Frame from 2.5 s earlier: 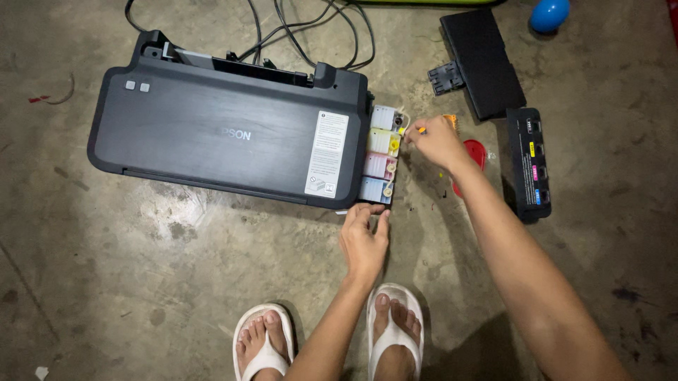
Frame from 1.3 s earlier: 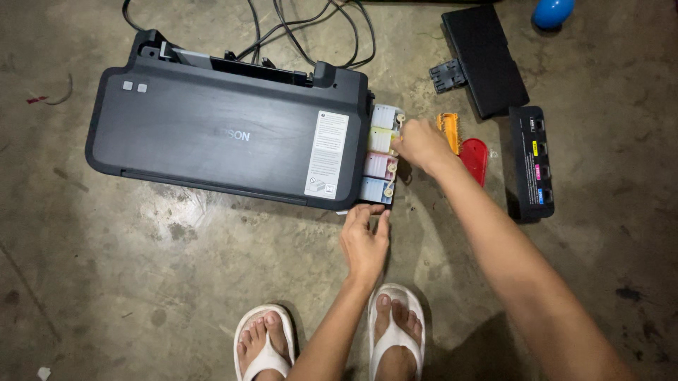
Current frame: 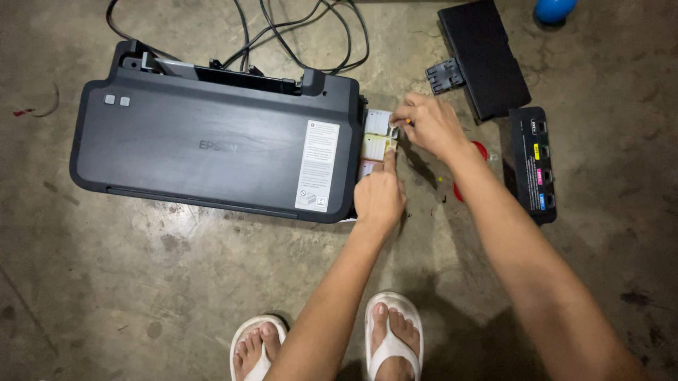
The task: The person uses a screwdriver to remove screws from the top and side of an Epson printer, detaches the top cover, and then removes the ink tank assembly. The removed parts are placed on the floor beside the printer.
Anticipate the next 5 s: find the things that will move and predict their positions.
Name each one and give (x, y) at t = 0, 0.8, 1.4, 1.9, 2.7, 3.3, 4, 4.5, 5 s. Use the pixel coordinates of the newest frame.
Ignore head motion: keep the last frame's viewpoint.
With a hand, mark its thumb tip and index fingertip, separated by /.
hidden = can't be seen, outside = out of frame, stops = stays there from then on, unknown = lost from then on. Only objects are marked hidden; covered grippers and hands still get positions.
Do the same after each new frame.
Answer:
orange-handled screwdriver: (409, 122) (412, 128) (419, 180) (424, 216) (405, 238) (400, 227) (395, 228) (390, 236) (369, 246)
dark gray Epson printer: (222, 141) (222, 141) (222, 141) (222, 141) (222, 141) (222, 141) (216, 143) (212, 144) (234, 128)
small white strip: (347, 220) (347, 220) (347, 220) (345, 228) (348, 227) (365, 229) (374, 222) (381, 216) (383, 209)
left hand: (398, 181)/(386, 149) (395, 181)/(382, 151) (399, 203)/(391, 178) (349, 239)/(346, 234) (345, 229)/(350, 234) (337, 227)/(348, 224) (283, 222)/(334, 224) (274, 226)/(327, 231) (276, 227)/(305, 226)
right hand: (399, 127)/(393, 121) (398, 123)/(395, 117) (399, 135)/(395, 122) (417, 194)/(417, 187) (425, 214)/(417, 208) (416, 207)/(414, 208) (405, 204)/(401, 199) (396, 233)/(388, 224) (370, 254)/(358, 242)

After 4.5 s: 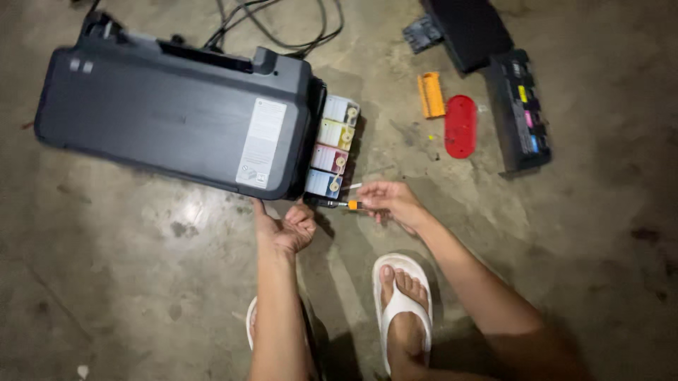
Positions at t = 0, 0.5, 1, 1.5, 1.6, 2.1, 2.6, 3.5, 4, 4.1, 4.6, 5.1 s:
orange-handled screwdriver: (360, 205) (343, 216) (310, 208) (308, 210) (307, 209) (314, 205) (330, 196) (336, 196) (337, 192) (337, 196) (342, 192) (341, 190)
dark gray Epson printer: (182, 119) (207, 104) (208, 97) (199, 100) (195, 98) (189, 106) (204, 106) stops
left hand: (249, 196)/(299, 201) (254, 198)/(282, 198) (280, 204)/(283, 199) (285, 201)/(286, 198) (286, 201)/(288, 197) (294, 200)/(292, 192) (313, 193)/(312, 192) (337, 189)/(334, 199) (337, 190)/(330, 197) (339, 190)/(330, 197) (344, 185)/(339, 197) (344, 186)/(339, 196)
right hand: (366, 202)/(359, 194) (343, 224)/(334, 213) (313, 212)/(306, 216) (309, 209)/(303, 217) (310, 208)/(302, 215) (315, 216)/(320, 205) (342, 189)/(342, 187) (353, 188)/(354, 183) (352, 196)/(352, 197) (349, 206)/(352, 199) (350, 201)/(356, 193) (358, 187)/(353, 196)

